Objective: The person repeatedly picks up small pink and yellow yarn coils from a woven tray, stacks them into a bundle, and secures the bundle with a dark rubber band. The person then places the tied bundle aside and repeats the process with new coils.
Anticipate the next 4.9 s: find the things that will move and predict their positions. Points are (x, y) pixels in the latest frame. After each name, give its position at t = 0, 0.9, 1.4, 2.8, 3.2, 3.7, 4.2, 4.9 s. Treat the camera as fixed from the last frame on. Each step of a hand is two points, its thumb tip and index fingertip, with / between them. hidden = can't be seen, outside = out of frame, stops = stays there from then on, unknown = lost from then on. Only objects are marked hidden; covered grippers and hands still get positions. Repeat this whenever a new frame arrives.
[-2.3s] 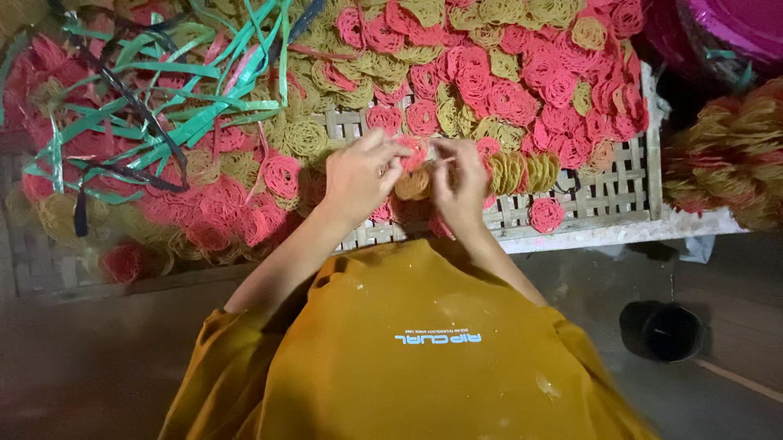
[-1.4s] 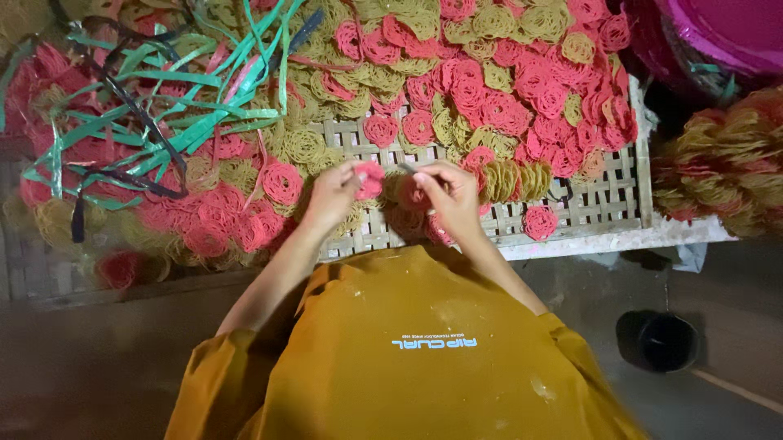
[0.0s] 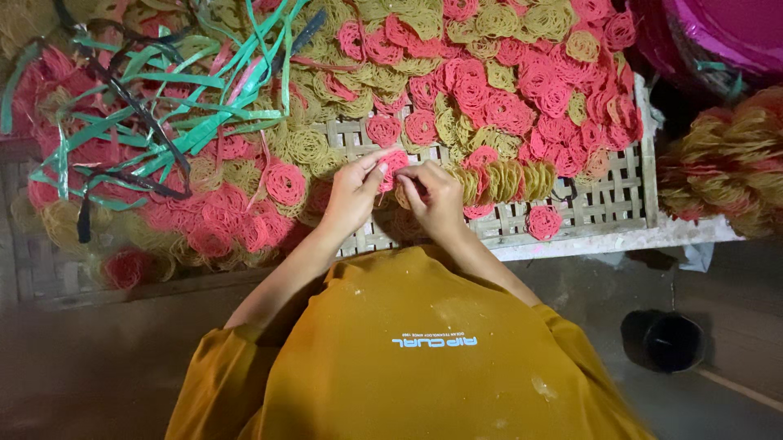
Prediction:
bundle of yellow and pink coils on a dark strip: (502, 182) (504, 181) (486, 185) (504, 183) (499, 187) (597, 174) (548, 189) (545, 178)
pink coil: (390, 170) (393, 175) (401, 197) hidden hidden hidden hidden hidden
pink coil: (284, 183) (284, 183) (274, 174) (431, 186) (457, 185) (605, 171) (482, 190) hidden
left hand: (385, 165)/(396, 149) (382, 168)/(397, 155) (283, 218)/(296, 180) (400, 177)/(408, 176) (449, 158)/(447, 132) (744, 101)/(781, 64) (424, 176)/(428, 171) (410, 174)/(411, 167)
right hand: (402, 178)/(402, 172) (413, 171)/(413, 166) (403, 176)/(403, 172) (471, 178)/(474, 167) (559, 193)/(566, 188) (590, 177)/(586, 177) (633, 169)/(634, 169) (450, 173)/(450, 176)

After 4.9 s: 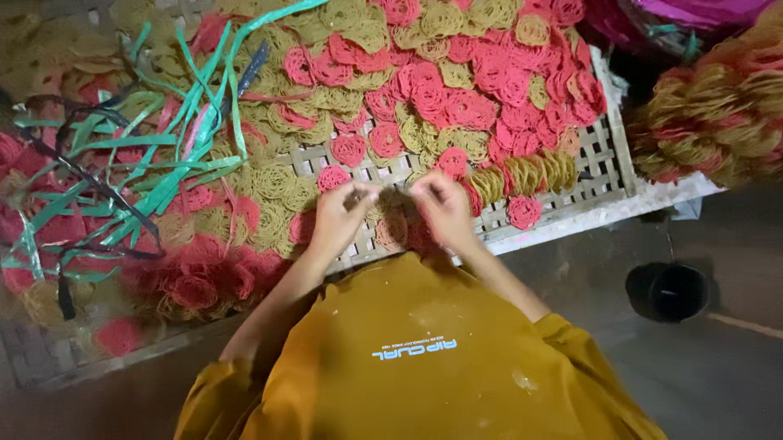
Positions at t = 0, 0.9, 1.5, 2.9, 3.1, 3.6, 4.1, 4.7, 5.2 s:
yellow coil: hidden (382, 173) (425, 206) hidden hidden hidden hidden hidden hidden
yellow coil: hidden hidden hidden (388, 202) (389, 204) (425, 212) (420, 211) hidden hidden
yellow coil: hidden hidden hidden hidden hidden hidden (346, 222) (371, 197) (377, 195)
left hand: (377, 198)/(377, 190) (375, 180)/(379, 160) (410, 201)/(422, 193) (377, 197)/(388, 180) (376, 201)/(390, 182) (407, 204)/(431, 195) (358, 223)/(368, 186) (360, 194)/(369, 179) (369, 196)/(378, 175)
right hand: (417, 190)/(417, 193) (394, 185)/(397, 182) (448, 189)/(444, 173) (396, 205)/(397, 199) (396, 207)/(398, 202) (450, 192)/(444, 178) (423, 200)/(420, 197) (390, 209)/(392, 207) (390, 208)/(395, 208)

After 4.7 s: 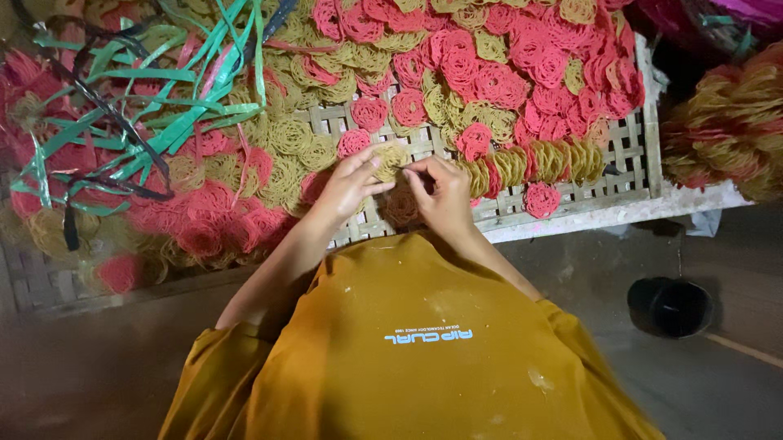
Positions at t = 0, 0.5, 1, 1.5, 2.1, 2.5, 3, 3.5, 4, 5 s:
yellow coil: (389, 160) (396, 156) (403, 159) (423, 168) (434, 181) hidden hidden hidden hidden hidden
yellow coil: hidden hidden hidden hidden (281, 131) (349, 136) (399, 156) (412, 166) (435, 179) hidden
left hand: (379, 154)/(389, 141) (388, 158)/(399, 137) (395, 162)/(406, 143) (413, 184)/(425, 168) (277, 152)/(287, 111) (329, 141)/(336, 123) (385, 161)/(388, 148) (406, 166)/(413, 153) (374, 160)/(402, 135) (332, 156)/(326, 123)
right hand: (409, 171)/(411, 170) (408, 170)/(413, 171) (408, 169)/(414, 167) (450, 165)/(449, 150) (440, 170)/(433, 168) (413, 172)/(413, 168) (413, 164)/(420, 165) (423, 167)/(425, 160) (449, 168)/(446, 168) (417, 175)/(417, 170)

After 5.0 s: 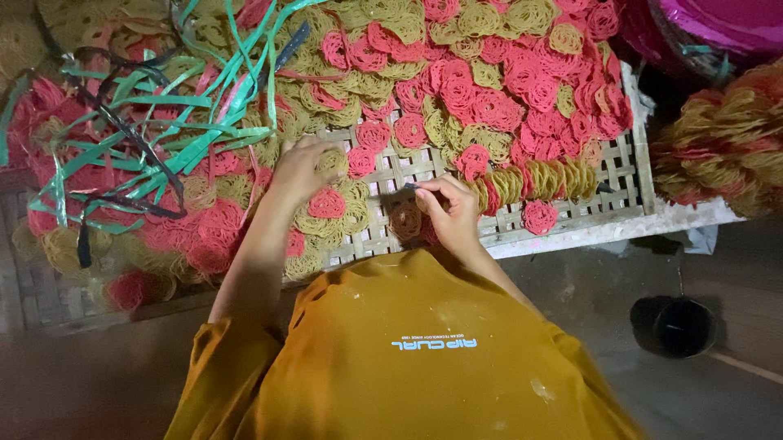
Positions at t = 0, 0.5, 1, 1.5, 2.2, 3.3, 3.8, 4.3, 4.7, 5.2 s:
yellow coil: (330, 163) (364, 149) (406, 170) (410, 172) (402, 186) (412, 180) (414, 187) (436, 194) (427, 199) hidden
yellow coil: hidden hidden (336, 170) (336, 170) (336, 170) (336, 170) (336, 170) (336, 170) (354, 169) (376, 168)
left hand: (339, 175)/(333, 145) (343, 148)/(351, 135) (393, 167)/(395, 147) (401, 176)/(404, 155) (400, 193)/(407, 168) (407, 192)/(412, 171) (406, 192)/(418, 174) (430, 195)/(439, 182) (375, 177)/(378, 147) (356, 159)/(368, 146)
right hand: (420, 192)/(420, 188) (417, 189)/(418, 184) (419, 178)/(424, 181) (419, 178)/(427, 179) (413, 183)/(417, 180) (424, 186)/(431, 187) (425, 184)/(429, 183) (453, 187)/(447, 168) (426, 189)/(424, 187) (413, 186)/(416, 184)

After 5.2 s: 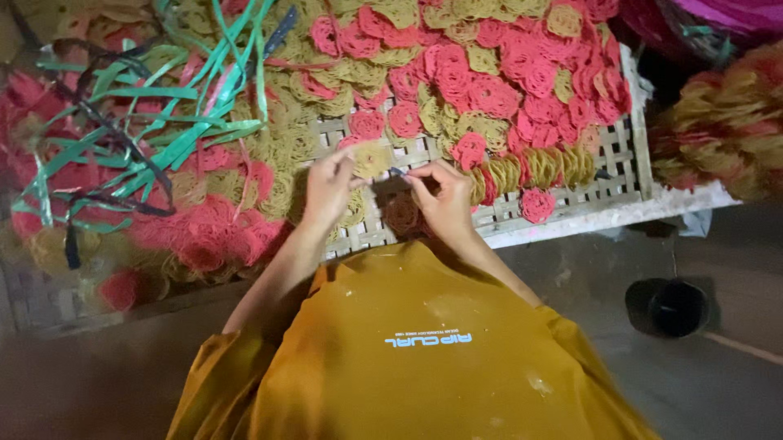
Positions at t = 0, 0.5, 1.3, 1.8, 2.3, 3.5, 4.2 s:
yellow coil: (371, 160) (405, 173) (421, 194) hidden hidden hidden hidden
yellow coil: hidden hidden (297, 142) (377, 157) (404, 169) (418, 197) hidden
yellow coil: hidden hidden hidden hidden hidden (333, 154) (410, 163)
left hand: (350, 150)/(362, 137) (394, 175)/(410, 159) (299, 156)/(297, 133) (366, 155)/(378, 156) (389, 171)/(397, 157) (326, 149)/(327, 140) (394, 167)/(401, 165)
right hand: (409, 178)/(413, 176) (416, 173)/(422, 173) (426, 182)/(421, 173) (412, 176)/(413, 171) (412, 172)/(417, 172) (420, 181)/(419, 176) (411, 172)/(416, 172)

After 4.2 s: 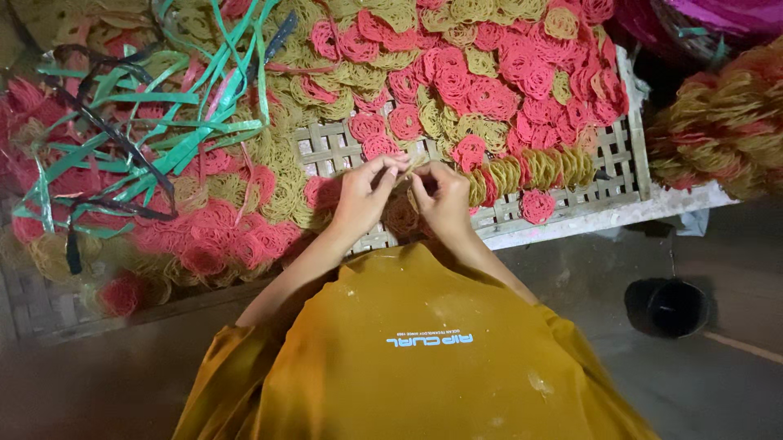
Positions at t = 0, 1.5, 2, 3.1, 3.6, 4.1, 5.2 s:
pink coil: (379, 149) (396, 161) (405, 158) (418, 163) (424, 189) (432, 188) hidden
pink coil: (367, 127) (367, 127) (367, 127) (367, 127) (367, 127) (372, 129) (401, 153)
left hand: (396, 169)/(403, 167) (391, 160)/(391, 149) (400, 171)/(398, 156) (405, 170)/(408, 161) (425, 181)/(424, 168) (367, 129)/(371, 109) (390, 149)/(388, 138)
right hand: (412, 174)/(417, 174) (416, 170)/(421, 168) (414, 171)/(420, 166) (417, 171)/(423, 161) (429, 181)/(428, 174) (423, 175)/(424, 171) (409, 166)/(413, 161)

